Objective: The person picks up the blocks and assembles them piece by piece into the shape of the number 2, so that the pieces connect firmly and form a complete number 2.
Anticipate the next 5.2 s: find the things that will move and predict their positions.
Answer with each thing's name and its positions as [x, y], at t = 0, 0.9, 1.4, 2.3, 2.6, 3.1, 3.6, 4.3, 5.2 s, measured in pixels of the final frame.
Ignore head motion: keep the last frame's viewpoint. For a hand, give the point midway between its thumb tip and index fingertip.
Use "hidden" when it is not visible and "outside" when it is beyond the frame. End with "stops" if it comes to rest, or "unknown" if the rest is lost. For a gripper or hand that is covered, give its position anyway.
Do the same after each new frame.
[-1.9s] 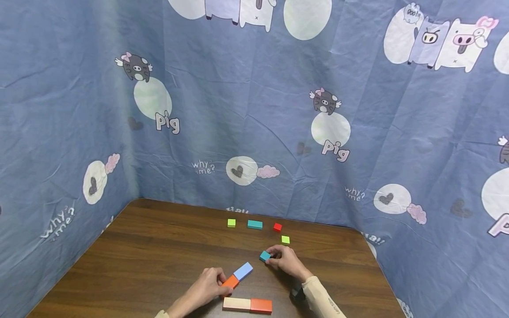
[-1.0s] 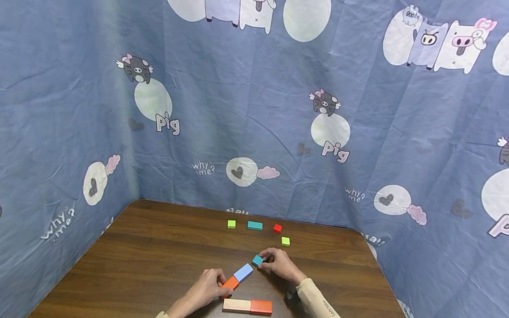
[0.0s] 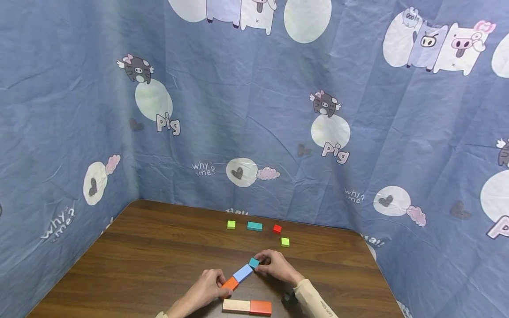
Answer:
right hand: [247, 262] [247, 262] [246, 261] [249, 260] [255, 255] [267, 247] [275, 241] stops

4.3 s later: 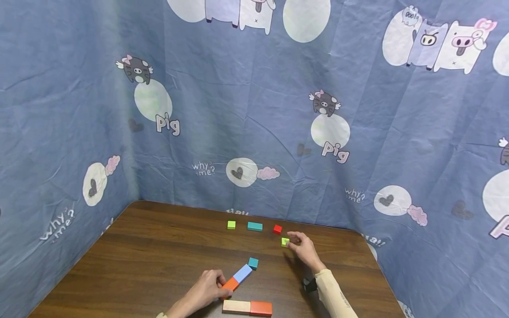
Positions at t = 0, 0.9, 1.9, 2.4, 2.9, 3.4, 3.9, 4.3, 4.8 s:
lime green square block: [285, 242] [285, 241] [285, 243] [284, 243] [281, 245] [275, 246] [269, 248] [264, 250] [260, 251]
right hand: [279, 238] [279, 240] [279, 242] [278, 243] [275, 244] [269, 245] [264, 247] [259, 248] [255, 251]

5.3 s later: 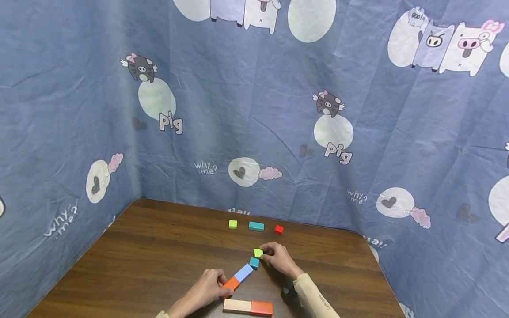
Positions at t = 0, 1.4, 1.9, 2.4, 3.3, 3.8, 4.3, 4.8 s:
right hand: [253, 252] [252, 252] [252, 252] [253, 252] [262, 249] [267, 244] [271, 236] [274, 231]

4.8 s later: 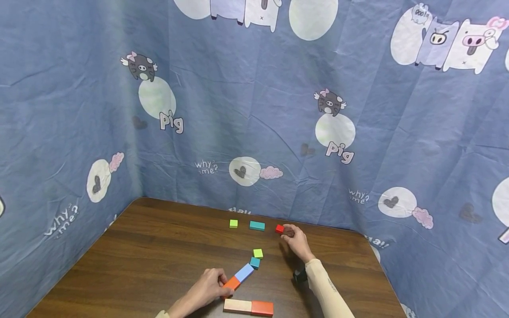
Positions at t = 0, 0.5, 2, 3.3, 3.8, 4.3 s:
small red square block: [280, 229] [280, 229] [277, 230] [259, 242] stops
right hand: [275, 231] [276, 229] [272, 230] [255, 240] stops

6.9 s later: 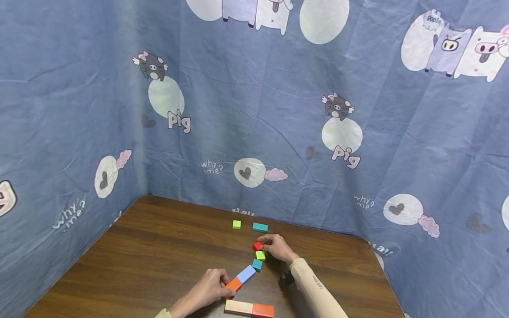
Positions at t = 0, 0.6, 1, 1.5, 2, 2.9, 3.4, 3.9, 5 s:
left hand: [224, 288] [225, 288] [225, 288] [225, 288] [225, 288] [225, 287] [227, 281] [224, 270] [237, 235]

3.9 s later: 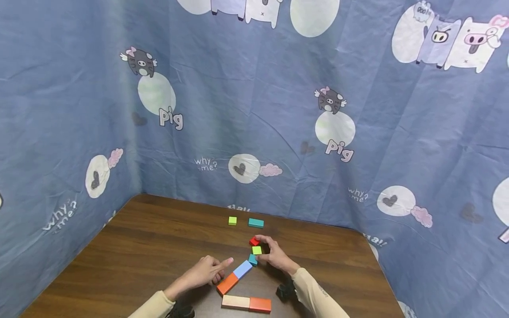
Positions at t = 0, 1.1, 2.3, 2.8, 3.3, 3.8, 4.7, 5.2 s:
long teal rectangular block: [256, 223] [256, 223] [256, 223] [256, 223] [255, 224] [252, 226] [242, 230] [240, 233]
left hand: [220, 266] [233, 231] [242, 224] [245, 220] [244, 222] [240, 224] [231, 227] [228, 230]

